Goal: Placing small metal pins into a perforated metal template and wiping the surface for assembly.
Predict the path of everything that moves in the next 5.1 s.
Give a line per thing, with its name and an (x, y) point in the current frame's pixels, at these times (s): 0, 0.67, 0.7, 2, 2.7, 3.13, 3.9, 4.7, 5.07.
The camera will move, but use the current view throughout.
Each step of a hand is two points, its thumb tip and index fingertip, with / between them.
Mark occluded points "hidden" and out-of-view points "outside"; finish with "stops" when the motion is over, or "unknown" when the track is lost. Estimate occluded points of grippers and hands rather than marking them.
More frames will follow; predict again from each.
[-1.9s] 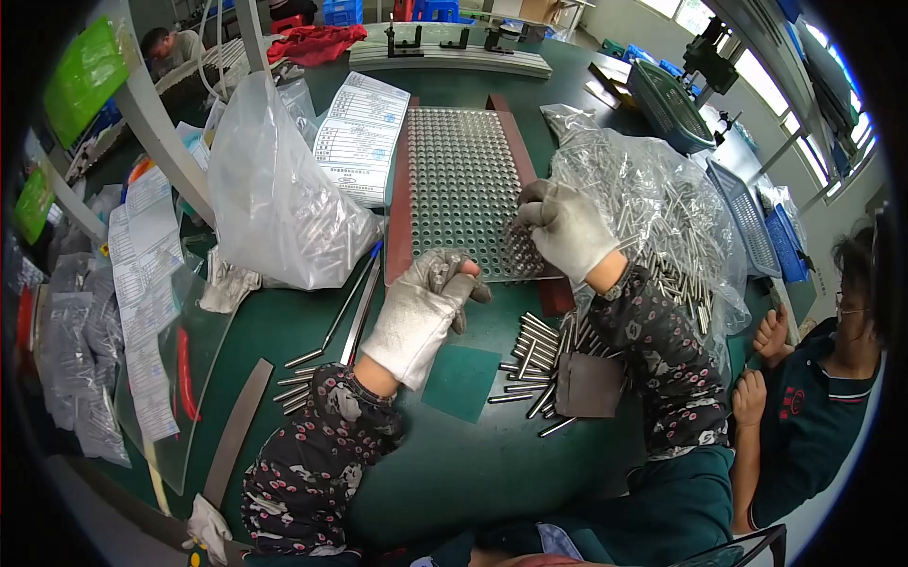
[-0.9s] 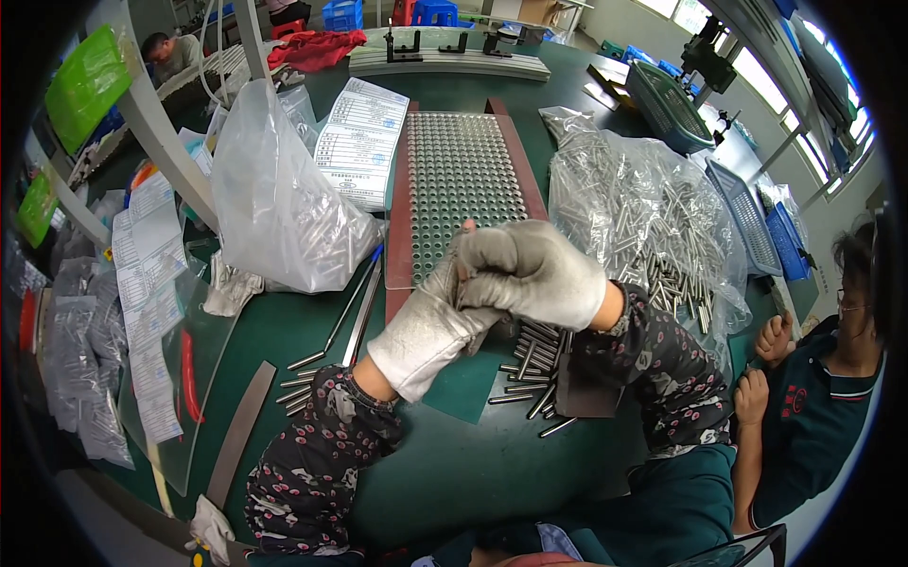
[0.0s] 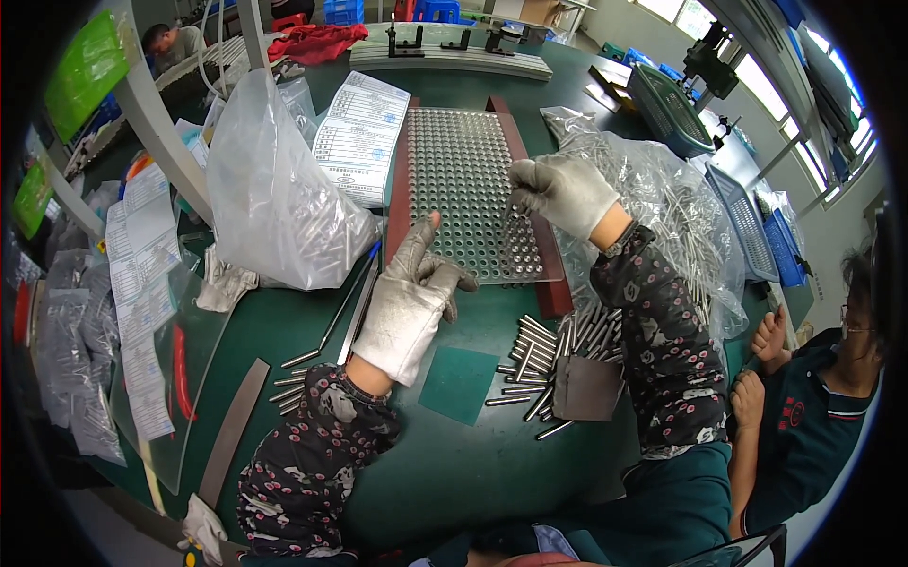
bunch of metal pins: (516, 207) (520, 214) (520, 214) (519, 226) (526, 225) (535, 187) (523, 209) (531, 189) (523, 205)
right hand: (515, 195)/(521, 183) (519, 191)/(514, 183) (518, 188)/(513, 181) (506, 202)/(503, 203) (513, 199)/(504, 188) (531, 159)/(521, 158) (528, 191)/(523, 180) (529, 171)/(527, 156) (521, 179)/(519, 171)

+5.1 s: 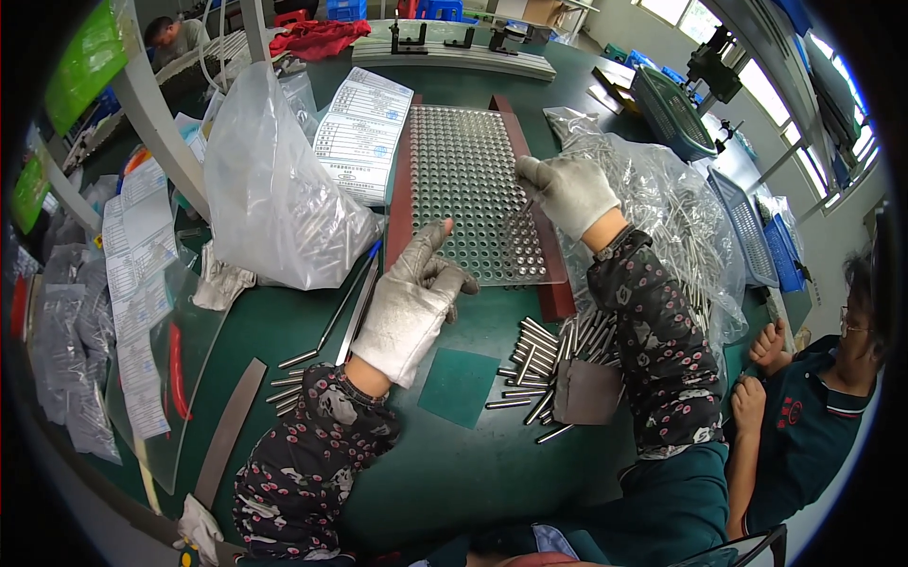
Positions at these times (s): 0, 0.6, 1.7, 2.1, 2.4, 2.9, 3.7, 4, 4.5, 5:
bunch of metal pins: (287, 393) hidden (326, 359) (367, 379) (431, 323) (453, 205) (464, 215) (470, 215) (475, 218) (469, 227)
left hand: (459, 272)/(444, 227) (374, 307)/(348, 207) (306, 365)/(308, 350) (346, 386)/(347, 371) (424, 345)/(426, 304) (470, 207)/(472, 205) (479, 224)/(478, 216) (485, 227)/(486, 218) stops
right hand: (526, 180)/(523, 171) (543, 198)/(535, 188) (496, 336)/(495, 324) (453, 406)/(453, 395) (472, 347)/(462, 320) (555, 165)/(554, 155) (557, 181)/(545, 171) (568, 185)/(546, 170) (567, 199)/(540, 192) (541, 161)/(538, 157)

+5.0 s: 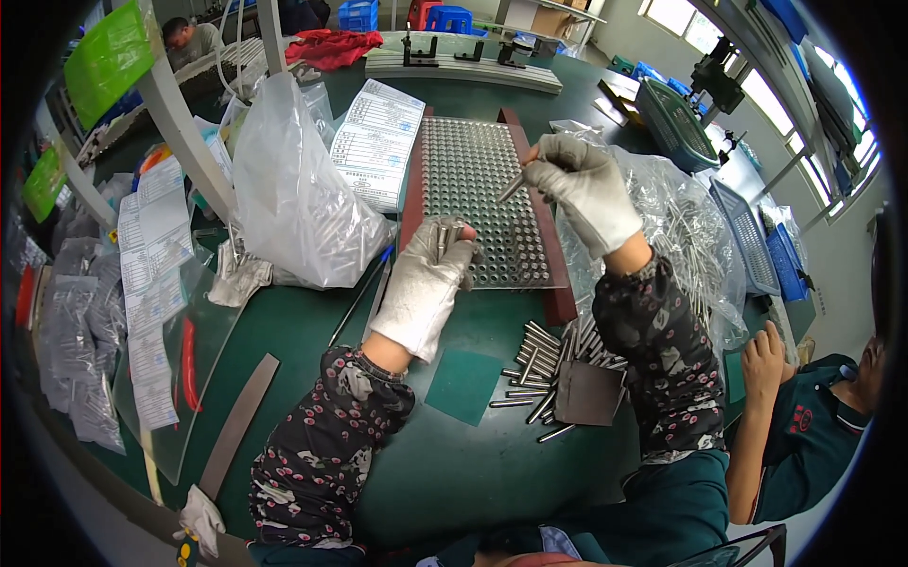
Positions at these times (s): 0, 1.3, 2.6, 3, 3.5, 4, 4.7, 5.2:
left hand: (469, 243)/(473, 234) (478, 248)/(469, 208) (470, 245)/(459, 204) (478, 265)/(439, 189) (467, 250)/(438, 195) stops
right hand: (521, 179)/(519, 175) (544, 210)/(524, 196) (541, 199)/(522, 194) (464, 260)/(464, 238) (533, 197)/(536, 186) (547, 194)/(544, 189) (548, 197)/(539, 191) (570, 203)/(552, 198)

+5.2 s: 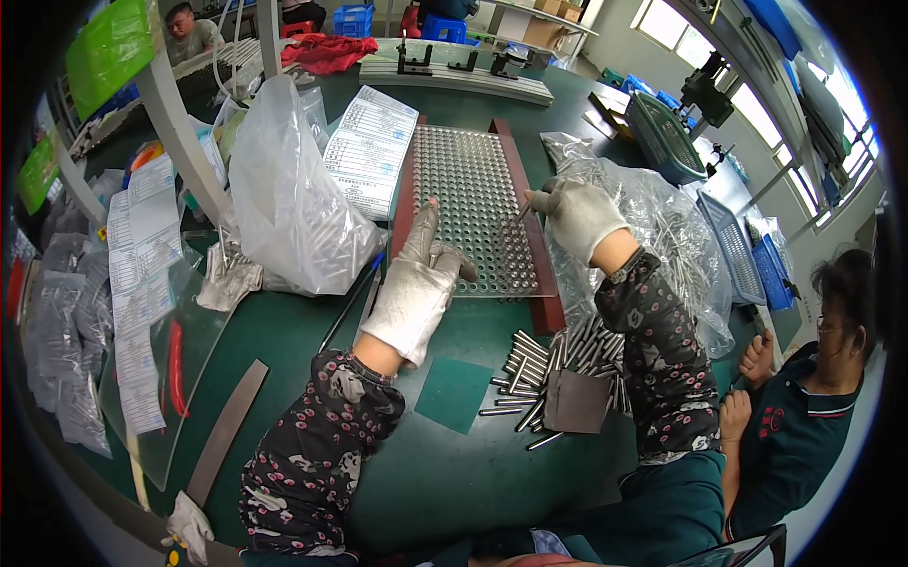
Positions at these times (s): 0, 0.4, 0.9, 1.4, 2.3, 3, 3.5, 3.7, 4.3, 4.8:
brown sanding block: (576, 403) (576, 403) (576, 403) (576, 403) (576, 403) (560, 395) (597, 399) (593, 415) (577, 432) (575, 437)
small metal pin: hidden hidden hidden hidden hidden hidden (491, 309) (483, 287) (459, 257) (456, 249)
left hand: (456, 255)/(426, 200) (458, 252)/(431, 197) (462, 269)/(416, 196) (450, 275)/(436, 202) (446, 278)/(458, 246) (496, 331)/(489, 314) (494, 324)/(488, 315) (479, 297)/(474, 283) (460, 264)/(459, 250) (459, 256)/(458, 246)
right hand: (553, 210)/(536, 205) (550, 220)/(522, 196) (461, 277)/(461, 255) (535, 181)/(534, 175) (527, 203)/(518, 197) (545, 423)/(556, 356) (571, 421)/(619, 365) (564, 430)/(616, 377) (543, 456)/(591, 396) (541, 462)/(592, 399)

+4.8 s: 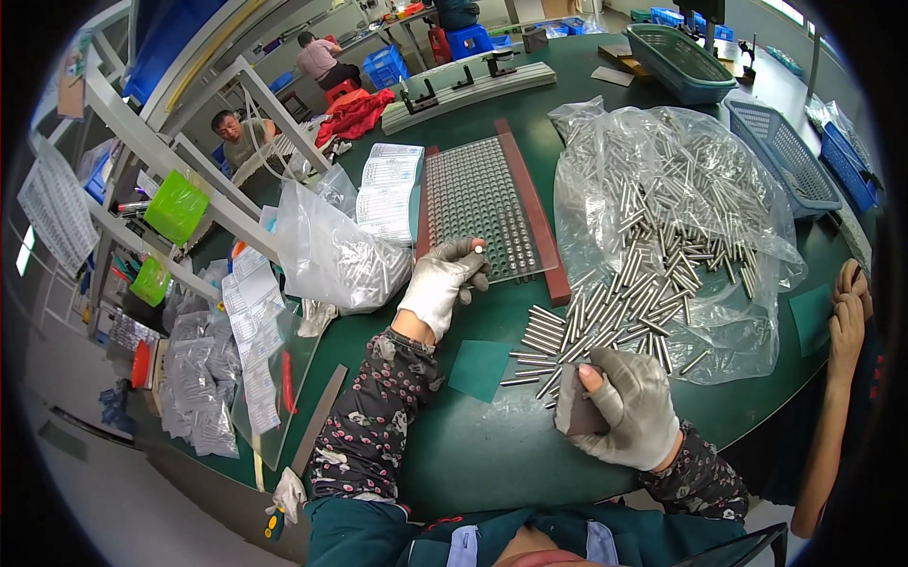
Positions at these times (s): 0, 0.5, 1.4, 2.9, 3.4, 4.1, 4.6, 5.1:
brown sanding block: (580, 401) (576, 401) (574, 409) (579, 408) (578, 417) (579, 415) (578, 420) (596, 403)
small metal pin: (480, 249) (472, 250) hidden (525, 299) (483, 189) (502, 192) hidden hidden
left hand: (481, 255)/(483, 247) (468, 253)/(472, 244) (345, 230)/(338, 201) (520, 308)/(524, 294) (486, 205)/(488, 185) (502, 196)/(502, 181) (479, 217)/(506, 206) (543, 330)/(551, 311)
right hand: (574, 430)/(588, 361) (571, 435)/(582, 363) (574, 438)/(580, 370) (571, 440)/(582, 369) (570, 447)/(579, 376) (570, 445)/(581, 374) (570, 451)/(580, 379) (590, 427)/(616, 353)

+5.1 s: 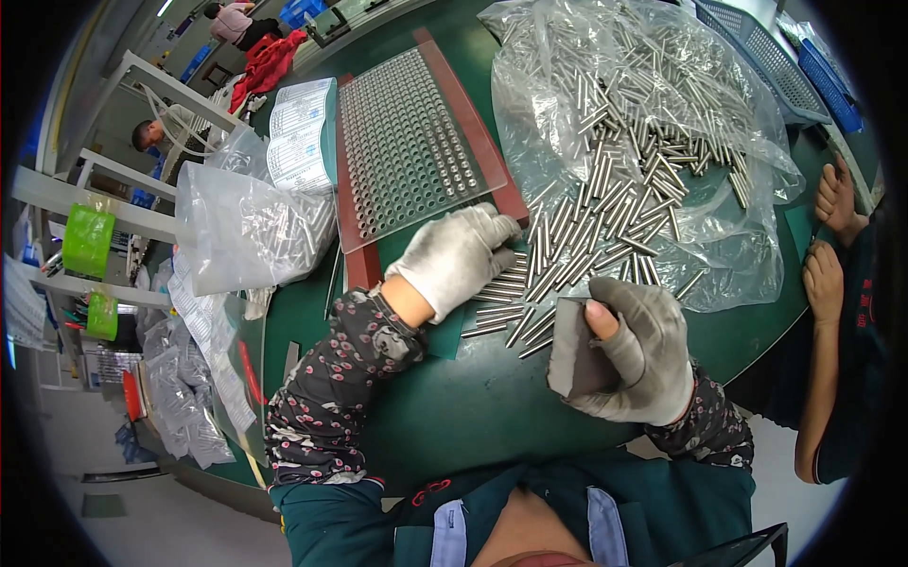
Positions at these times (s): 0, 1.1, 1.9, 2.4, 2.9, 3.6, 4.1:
brown sanding block: (580, 350) (571, 351) (572, 360) (573, 357) (572, 366) (619, 273) (640, 280)
flat file with cloth-wrapped yellow handle: (291, 363) (291, 363) (291, 363) (291, 363) (291, 363) (291, 363) (285, 441)
small metal pin: hidden (403, 202) (398, 114) (410, 113) hidden hidden hidden
left hand: (506, 259)/(512, 235) (414, 207)/(408, 187) (418, 111)/(411, 111) (425, 115)/(421, 109) (420, 129)/(419, 103) (288, 421)/(271, 412) (302, 440)/(288, 440)
right hand: (578, 377)/(598, 295) (564, 398)/(581, 306) (566, 401)/(579, 313) (573, 381)/(582, 310) (564, 409)/(579, 318) (618, 289)/(646, 234) outside

